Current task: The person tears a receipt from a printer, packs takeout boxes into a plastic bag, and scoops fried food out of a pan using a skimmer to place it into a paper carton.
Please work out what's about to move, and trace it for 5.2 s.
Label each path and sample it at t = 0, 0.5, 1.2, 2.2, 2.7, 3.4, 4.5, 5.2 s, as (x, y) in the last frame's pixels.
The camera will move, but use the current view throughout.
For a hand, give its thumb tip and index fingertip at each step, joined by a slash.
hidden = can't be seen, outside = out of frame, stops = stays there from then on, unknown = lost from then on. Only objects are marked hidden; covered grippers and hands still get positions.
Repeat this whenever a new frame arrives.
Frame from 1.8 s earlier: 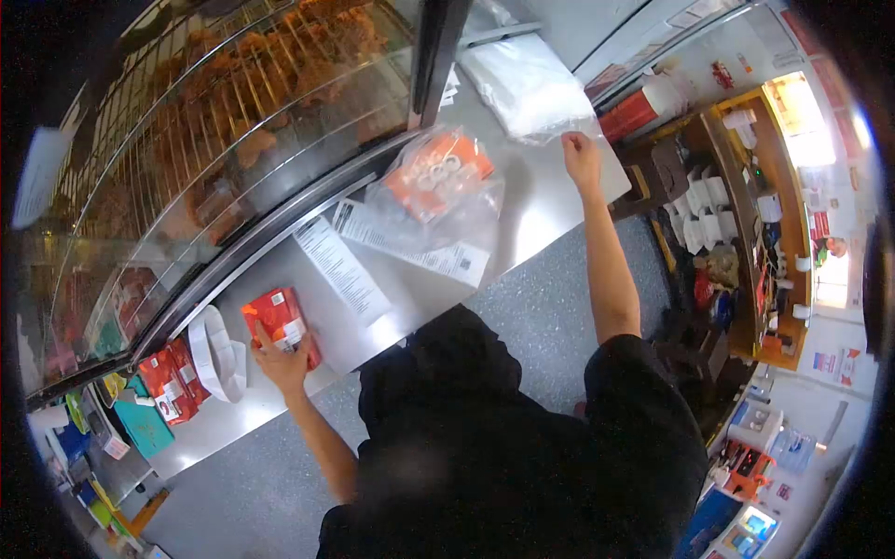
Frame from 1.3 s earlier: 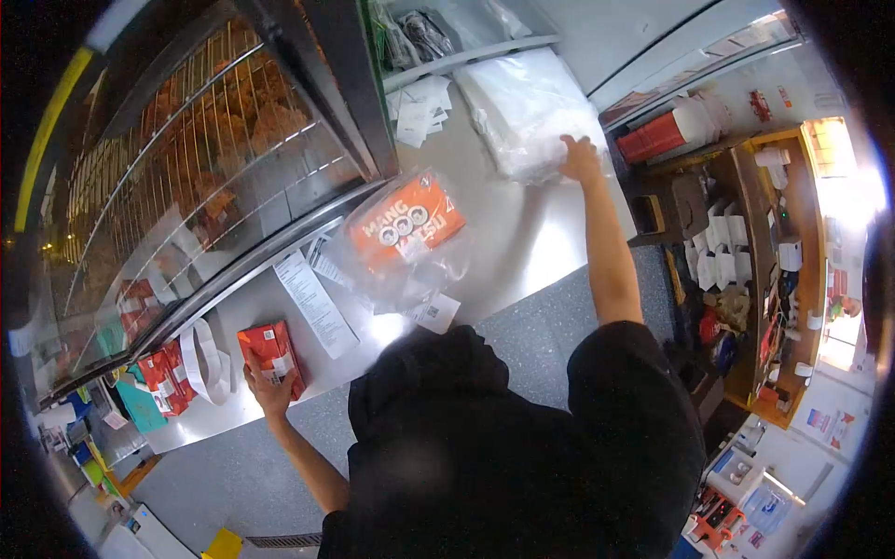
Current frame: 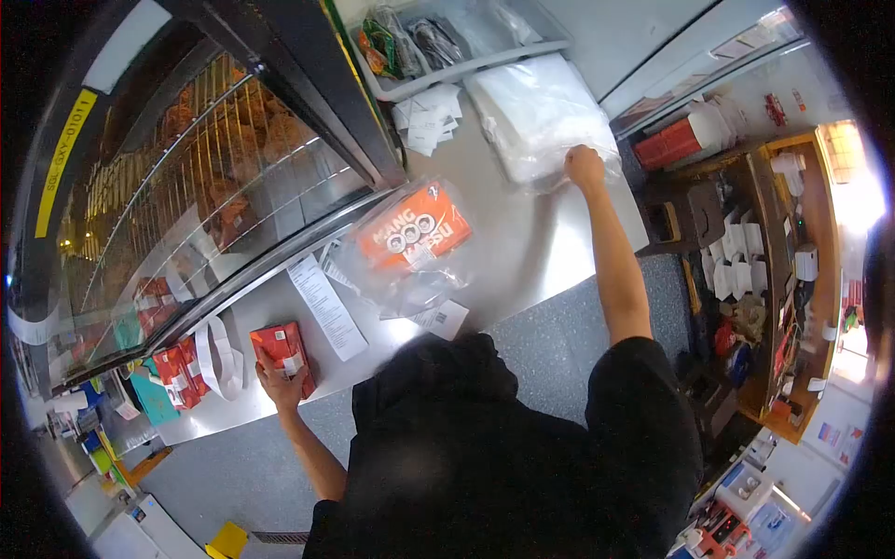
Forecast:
left hand: (304, 372)/(259, 349) (303, 371)/(257, 350) (300, 376)/(251, 360) (300, 376)/(253, 362) (300, 376)/(252, 361) (299, 376)/(251, 362) (301, 376)/(253, 360) (491, 390)/(486, 324)
right hand: (569, 155)/(573, 156) (554, 120)/(558, 120) (555, 112)/(560, 115) (561, 147)/(578, 147) (557, 157)/(558, 151) (561, 155)/(562, 151) (569, 156)/(568, 153) (522, 301)/(538, 317)

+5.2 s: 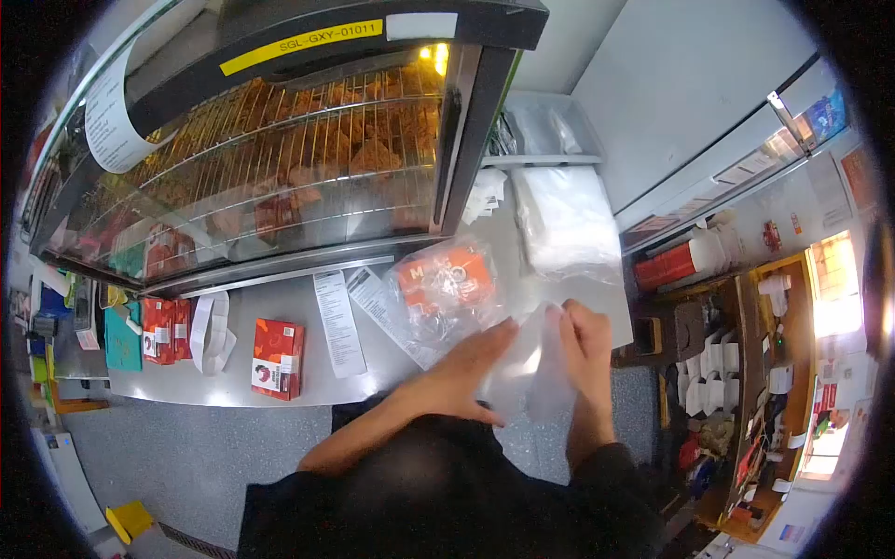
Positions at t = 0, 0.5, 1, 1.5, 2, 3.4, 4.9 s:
clear plastic bag: (531, 366) (463, 334) (311, 454) (284, 513) (238, 530) (189, 525) outside
left hand: (501, 402)/(511, 343) (292, 340)/(357, 322) (242, 405)/(250, 371) (256, 471)/(264, 453) (225, 515)/(229, 515) (202, 548)/(203, 547) unknown
right hand: (555, 313)/(560, 332) (641, 351)/(627, 343) (396, 507)/(373, 512) outside (226, 530)/(228, 522) (171, 498)/(171, 497) unknown

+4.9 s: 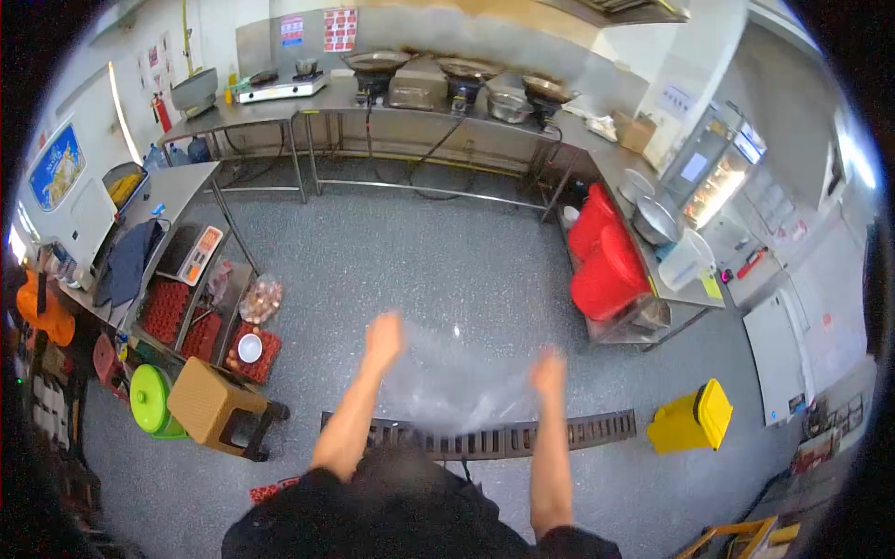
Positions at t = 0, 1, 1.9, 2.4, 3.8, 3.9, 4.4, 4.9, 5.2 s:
clear plastic bag: (459, 380) (460, 170) (397, 145) (393, 140) (386, 148) stops
small wire mesh skimmer: hidden (506, 81) (498, 80) (480, 45) (463, 68) stops
left hand: (396, 331)/(395, 323) (425, 157)/(428, 157) (390, 137)/(392, 140) (389, 143)/(391, 146) (373, 145)/(376, 149) stops
right hand: (541, 365)/(547, 351) (482, 166)/(479, 166) (517, 100)/(516, 102) (502, 61)/(503, 61) (483, 68)/(485, 69) stops

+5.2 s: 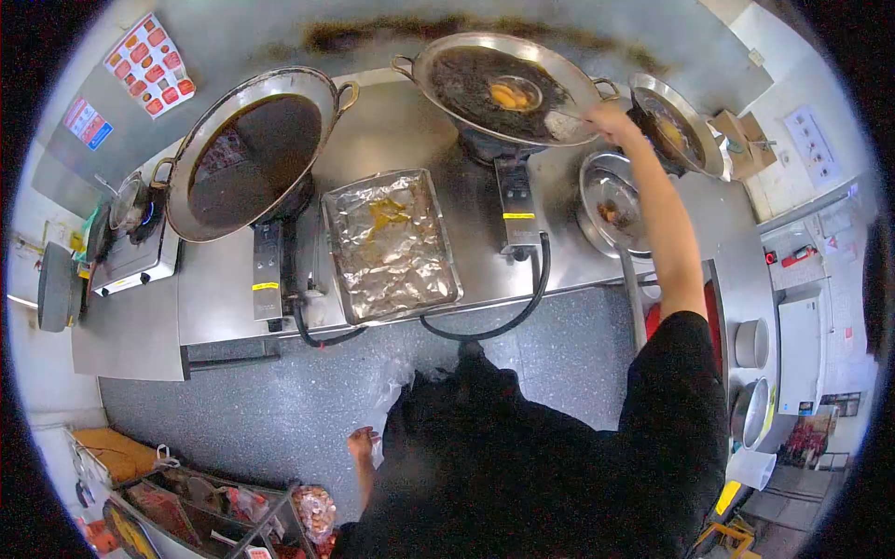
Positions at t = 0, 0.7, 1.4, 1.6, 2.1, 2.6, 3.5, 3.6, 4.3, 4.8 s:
clear plastic bag: (392, 391) (394, 391) (392, 388) (390, 386) (384, 393) (377, 402) (374, 443) (373, 441) (368, 423) (371, 413)
small wire mesh skimmer: (515, 94) (508, 94) (525, 82) (506, 81) (636, 110) (617, 203) stops
left hand: (364, 427)/(370, 426) (365, 425)/(369, 424) (364, 423)/(369, 423) (360, 418)/(365, 419) (355, 424)/(359, 422) (348, 425)/(355, 425) (374, 468)/(379, 466) (374, 466)/(378, 465) (358, 451)/(366, 449) (361, 451)/(368, 449)
right hand: (582, 115)/(587, 123) (575, 115)/(576, 123) (580, 114)/(586, 114) (578, 120)/(578, 120) (661, 169)/(661, 184) (666, 307)/(653, 291) (523, 252)/(517, 259) stops

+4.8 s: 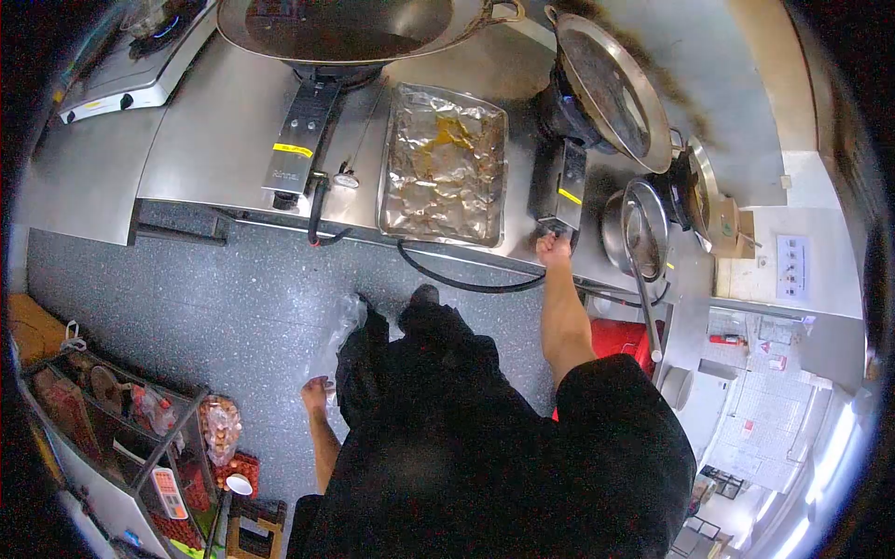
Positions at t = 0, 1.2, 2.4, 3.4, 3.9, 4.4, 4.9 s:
clear plastic bag: (340, 335) (445, 315) (641, 365) (641, 367) (634, 375) (550, 346) (393, 338)
small wire mesh skimmer: (638, 226) (637, 229) (716, 212) (740, 268) (704, 263) (697, 140) (579, 86)
large long-handled steel strainer: (645, 229) (645, 229) (659, 235) (667, 228) (649, 233) (639, 226) (639, 226)
left hand: (319, 377)/(326, 376) (430, 334)/(436, 332) (625, 356)/(635, 323) (636, 356)/(636, 327) (632, 348)/(631, 337) (512, 336)/(506, 332) (366, 390)/(363, 389)
right hand: (558, 231)/(552, 233) (659, 281)/(649, 278) (711, 306)/(704, 306) (709, 334)/(700, 337) (688, 329)/(680, 327) (715, 250)/(713, 245) (652, 149)/(647, 151)

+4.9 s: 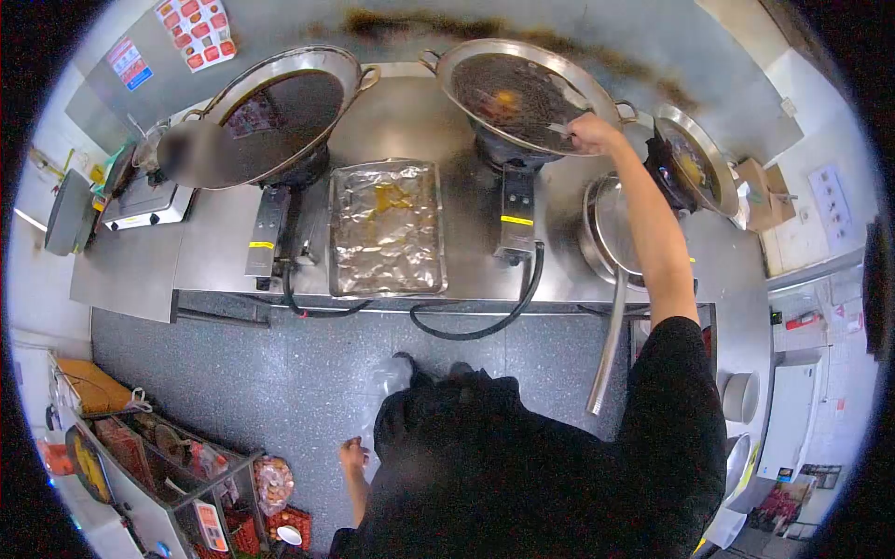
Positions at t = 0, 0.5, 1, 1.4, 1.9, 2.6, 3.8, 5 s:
clear plastic bag: (385, 391) (334, 391) (308, 375) (324, 374) (335, 388) (347, 385) (377, 546) outside
small wire mesh skimmer: (501, 106) (499, 101) (506, 104) (514, 96) (509, 99) (508, 92) (625, 273) hidden
left hand: (358, 437)/(359, 437) (339, 416)/(341, 415) (323, 406)/(322, 404) (341, 432)/(336, 428) (329, 413)/(331, 416) (334, 415)/(338, 416) outside outside
right hand: (568, 132)/(566, 138) (583, 137)/(582, 142) (563, 134)/(565, 144) (570, 132)/(578, 141) (573, 135)/(583, 148) (576, 134)/(581, 135) (597, 325)/(579, 328) outside

